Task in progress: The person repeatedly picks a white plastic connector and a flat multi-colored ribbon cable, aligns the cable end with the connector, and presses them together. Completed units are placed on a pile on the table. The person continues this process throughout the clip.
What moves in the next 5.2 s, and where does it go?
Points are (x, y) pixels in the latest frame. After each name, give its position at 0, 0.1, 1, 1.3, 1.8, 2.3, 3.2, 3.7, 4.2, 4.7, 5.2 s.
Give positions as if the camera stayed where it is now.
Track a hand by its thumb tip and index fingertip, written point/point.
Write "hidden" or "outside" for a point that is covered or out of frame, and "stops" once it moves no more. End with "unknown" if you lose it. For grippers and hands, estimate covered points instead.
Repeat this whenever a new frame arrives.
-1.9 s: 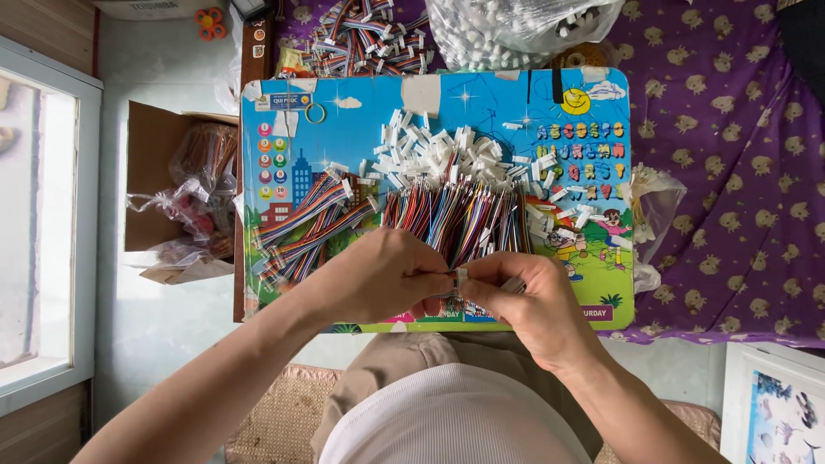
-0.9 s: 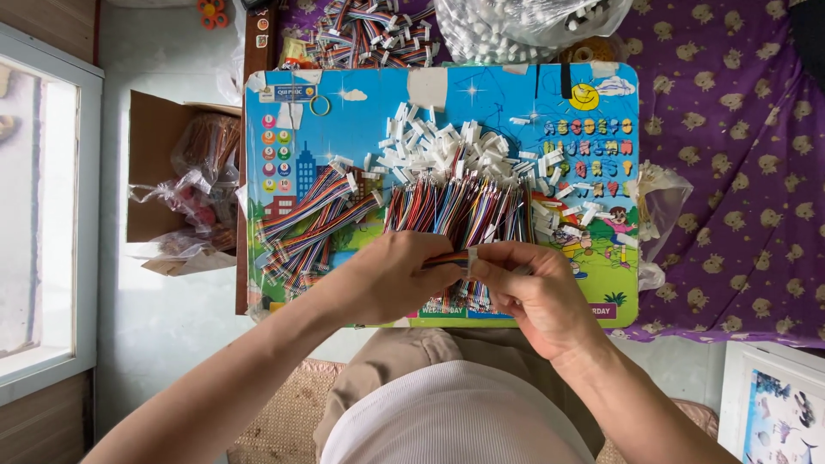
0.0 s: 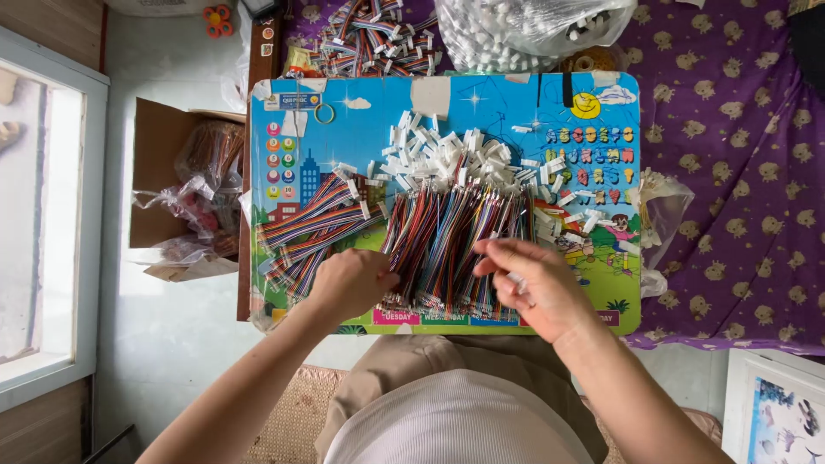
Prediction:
multi-colored ribbon cable: hidden hidden (447, 218) (437, 220) (467, 305) (454, 312) (427, 294) (438, 304) (428, 305) (404, 323) (404, 321)
white plastic connector: hidden hidden hidden hidden hidden hidden hidden (501, 252) (500, 277) (480, 294) (481, 297)
handful of white connectors: (520, 284) (501, 295) hidden hidden hidden hidden (517, 266) (513, 285) (515, 309) (525, 318) (525, 308)
left hand: (399, 278)/(381, 282) (390, 273)/(377, 282) (465, 248)/(464, 268) (454, 220)/(449, 249) (508, 269)/(493, 297) (499, 273)/(479, 296) (479, 245)/(481, 272) (480, 282)/(481, 301) (477, 296)/(477, 310) (469, 320)/(469, 324) (471, 320)/(472, 323)
right hand: (494, 251)/(478, 244) (475, 264)/(460, 262) (457, 300)/(458, 317) (468, 304)/(460, 315) (498, 227)/(482, 240) (504, 237)/(492, 250) (525, 240)/(497, 221) (503, 261)/(490, 239) (487, 287)/(473, 257) (492, 296)/(476, 289) (496, 301)/(479, 288)

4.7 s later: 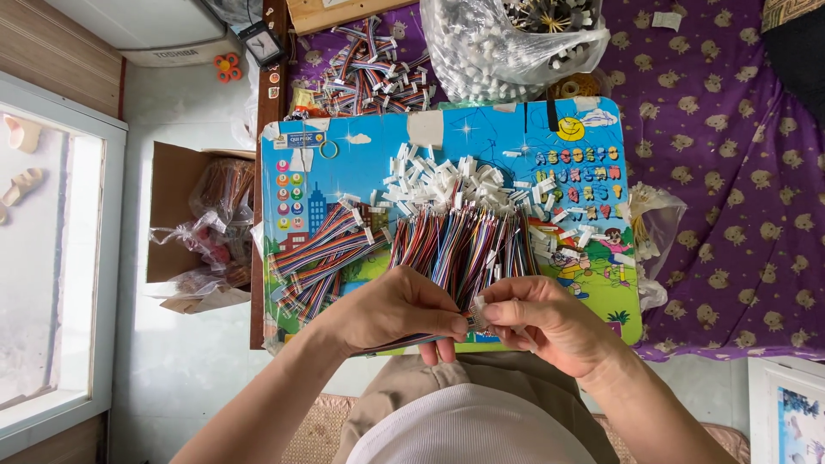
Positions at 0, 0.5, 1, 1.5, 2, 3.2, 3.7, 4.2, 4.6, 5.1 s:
multi-colored ribbon cable: (406, 339) (406, 338) (411, 339) (410, 336) (417, 326) (393, 300) (394, 297) (398, 293) (395, 285) (394, 298)
white plastic connector: (478, 309) (480, 313) (482, 313) (479, 315) (473, 304) (467, 300) (468, 284) (476, 284) (478, 284) (474, 290)
handful of white connectors: (522, 331) (522, 321) (521, 312) (521, 302) (519, 302) (512, 298) (512, 289) hidden hidden hidden
left hand: (466, 333)/(467, 337) (467, 333)/(469, 336) (468, 331)/(470, 337) (467, 330)/(464, 335) (465, 314)/(461, 327) (453, 300)/(450, 324) (450, 298)/(432, 310) (461, 289)/(461, 291) (468, 294)/(463, 292) (465, 300)/(460, 301)
right hand: (489, 311)/(474, 305) (493, 315)/(477, 304) (492, 315)/(476, 302) (486, 316)/(473, 305) (477, 310)/(471, 300) (464, 301)/(457, 292) (472, 292)/(467, 278) (480, 292)/(472, 279) stops

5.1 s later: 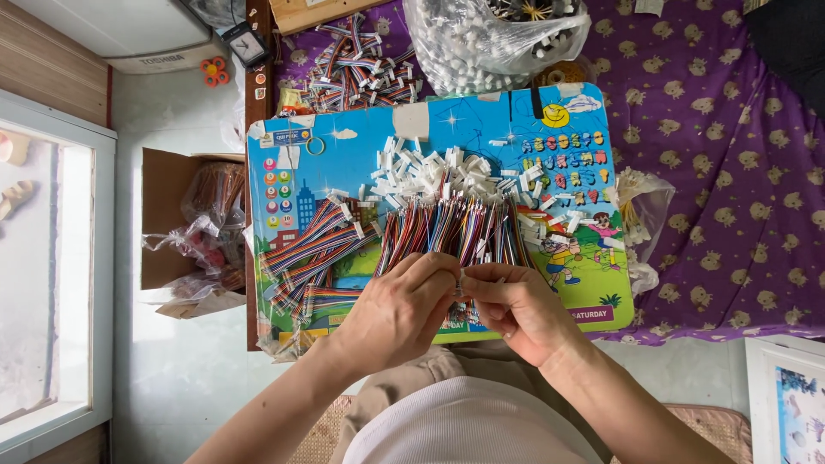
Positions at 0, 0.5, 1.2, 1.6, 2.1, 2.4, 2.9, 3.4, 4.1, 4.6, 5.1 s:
multi-colored ribbon cable: (380, 293) (336, 256) stops
white plastic connector: (462, 282) (383, 229) stops
multi-colored ribbon cable: hidden hidden (451, 242) (436, 224) (468, 242) (434, 256) (437, 265) (460, 319) (440, 324) (443, 322) (439, 305)
handful of white connectors: hidden (546, 288) hidden hidden hidden hidden hidden hidden hidden hidden (514, 300)
left hand: (453, 293)/(449, 294) (421, 288)/(408, 283) (452, 279)/(438, 287) (467, 255)/(455, 291) (485, 299)/(497, 317) (438, 232)/(446, 241) (422, 210)/(433, 208) (506, 280)/(476, 314) (504, 276)/(507, 289) (502, 279)/(506, 288) (472, 283)/(477, 281)
right hand: (470, 286)/(461, 278) (530, 255)/(513, 249) (470, 287)/(453, 295) (463, 303)/(466, 317) (480, 313)/(489, 335) (465, 326)/(478, 344) (469, 341)/(479, 361) (518, 251)/(512, 300) (494, 246)/(481, 261) (493, 249)/(479, 260) (505, 275)/(486, 257)

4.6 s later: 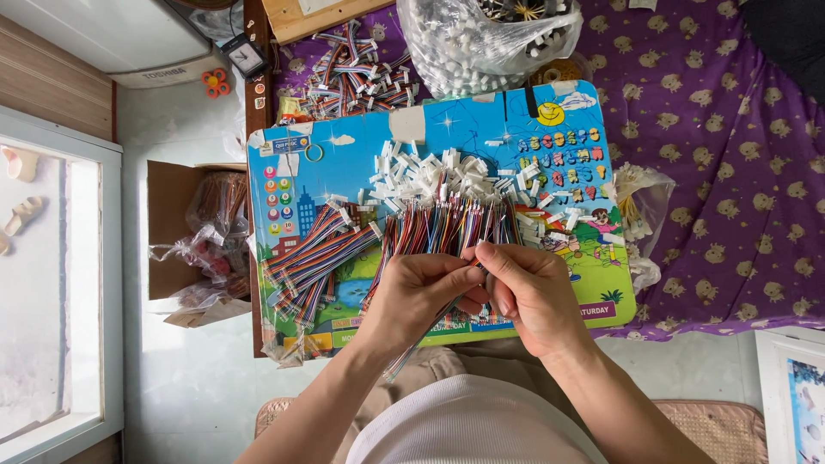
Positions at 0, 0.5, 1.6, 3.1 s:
multi-colored ribbon cable: (436, 318) (433, 302) (411, 324) (403, 318)
white plastic connector: hidden (504, 284) (481, 294) (474, 300)
left hand: (492, 274)/(497, 283) (463, 279)/(469, 277) (464, 320)/(467, 315) (459, 313)/(460, 312)
right hand: (484, 245)/(470, 257) (498, 271)/(479, 254) (489, 299)/(475, 286) (481, 299)/(470, 292)

